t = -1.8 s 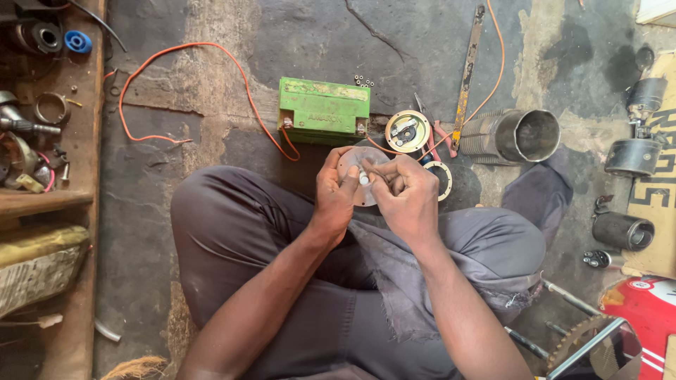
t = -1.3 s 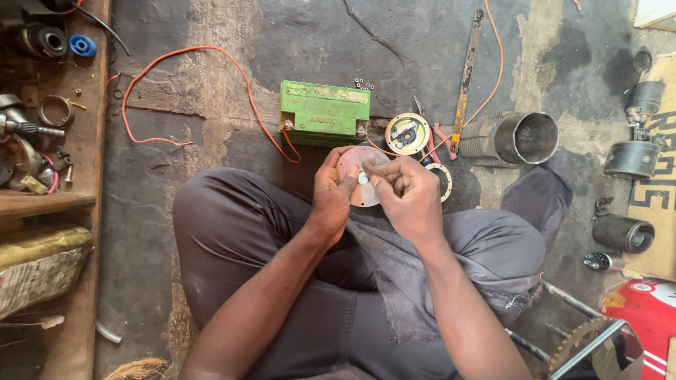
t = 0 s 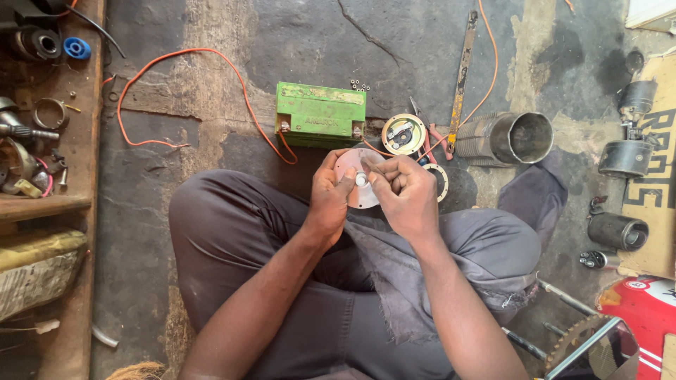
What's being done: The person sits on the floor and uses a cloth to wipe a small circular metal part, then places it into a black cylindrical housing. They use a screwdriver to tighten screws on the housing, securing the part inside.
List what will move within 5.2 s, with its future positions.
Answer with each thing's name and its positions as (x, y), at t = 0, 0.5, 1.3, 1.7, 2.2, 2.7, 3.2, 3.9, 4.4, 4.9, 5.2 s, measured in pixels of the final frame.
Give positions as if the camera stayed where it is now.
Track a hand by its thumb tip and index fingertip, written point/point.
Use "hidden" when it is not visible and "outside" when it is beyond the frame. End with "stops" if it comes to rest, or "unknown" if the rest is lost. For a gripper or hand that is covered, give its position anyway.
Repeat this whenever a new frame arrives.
left hand: (356, 167)/(361, 154) (357, 169)/(361, 154) (357, 166)/(361, 153) (358, 172)/(362, 156) (355, 167)/(359, 153) (354, 170)/(357, 153) (354, 169)/(358, 150) (345, 157)/(364, 152) (352, 170)/(358, 164) (357, 164)/(369, 151) (360, 168)/(371, 156)
right hand: (375, 175)/(376, 176) (373, 171)/(375, 168) (375, 178)/(378, 174) (375, 178)/(379, 176) (373, 177)/(377, 170) (370, 177)/(374, 175) (379, 169)/(379, 168) (380, 184)/(383, 182) (377, 182)/(384, 167) stops

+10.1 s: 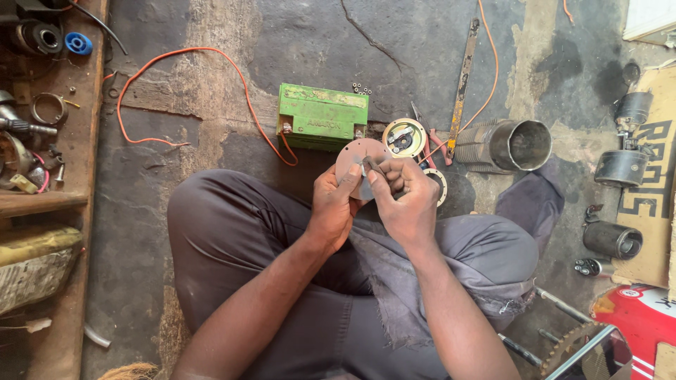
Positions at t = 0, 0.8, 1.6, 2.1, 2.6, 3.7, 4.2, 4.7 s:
folded piece of brown sandpaper: (372, 167) (378, 164) (366, 169) (373, 161) (367, 165) (393, 159) (404, 161) (385, 166)
left hand: (356, 166)/(369, 157) (353, 170)/(353, 156) (361, 176)/(372, 167) (362, 178)/(370, 168) (361, 177)/(369, 169) (366, 174)/(349, 136) (368, 183)/(373, 149) (360, 176)/(361, 141)
right hand: (374, 174)/(383, 171) (378, 171)/(384, 170) (367, 174)/(377, 176) (373, 168)/(377, 172) (366, 170)/(376, 169) (391, 170)/(397, 168) (404, 170)/(411, 169) (383, 172)/(388, 160)

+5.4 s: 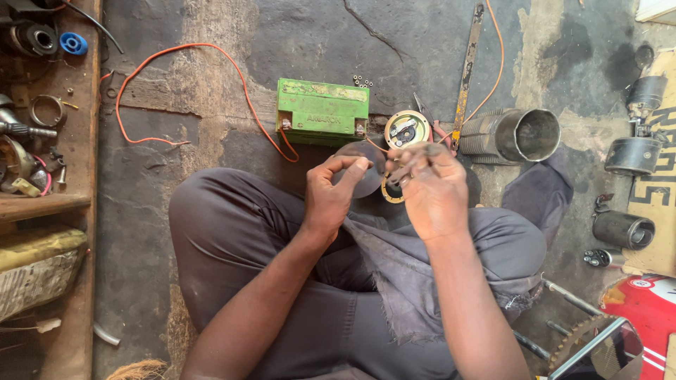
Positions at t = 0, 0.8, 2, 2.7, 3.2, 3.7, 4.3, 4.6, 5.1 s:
folded piece of brown sandpaper: (398, 165) (374, 165) (387, 171) (375, 178) (384, 179) (387, 169) (384, 168) (380, 169) (375, 160)
left hand: (363, 164)/(367, 165) (356, 159)/(363, 158) (361, 159)/(361, 156) (369, 171)/(370, 167) (370, 168)/(376, 157) (377, 179)/(370, 174) (357, 172)/(358, 143) (357, 174)/(347, 127) (357, 170)/(361, 149)
right hand: (417, 155)/(415, 154) (403, 161)/(396, 149) (394, 167)/(379, 156) (378, 177)/(375, 167) (385, 172)/(388, 158) (379, 174)/(380, 162) (381, 172)/(382, 157) (379, 173)/(383, 157) (378, 167)/(379, 161)

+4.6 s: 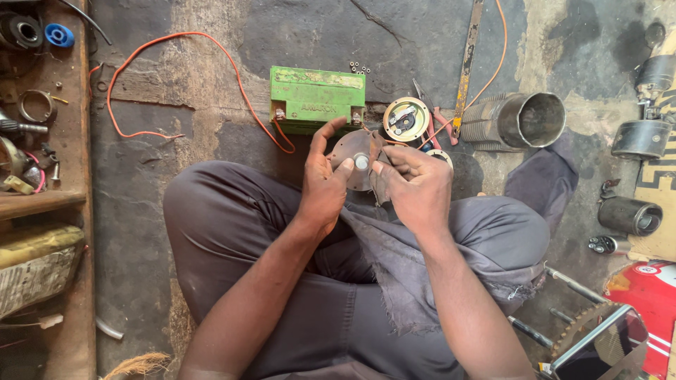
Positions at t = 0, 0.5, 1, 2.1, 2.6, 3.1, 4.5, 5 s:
folded piece of brown sandpaper: (378, 161) (372, 153) (375, 155) (369, 152) stops
left hand: (354, 167)/(343, 118) (355, 163)/(359, 141) (356, 163)/(358, 141) (353, 161)/(355, 143) (351, 161)/(353, 143) stops

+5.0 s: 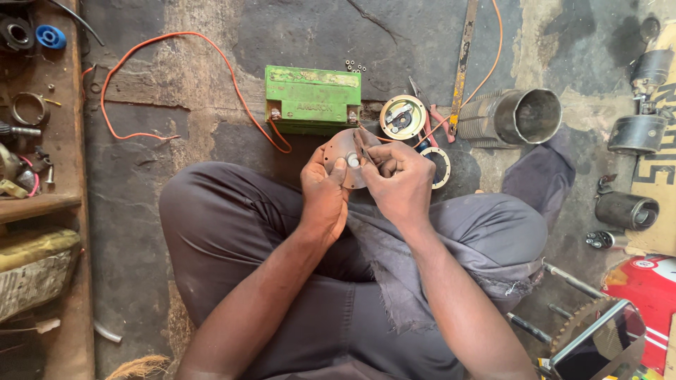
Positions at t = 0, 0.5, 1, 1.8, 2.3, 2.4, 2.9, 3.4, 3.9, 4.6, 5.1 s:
folded piece of brown sandpaper: (362, 151) (367, 152) (374, 151) (367, 150) (367, 155) (368, 153) (374, 151) (376, 160) (375, 160) (373, 153) (371, 153)

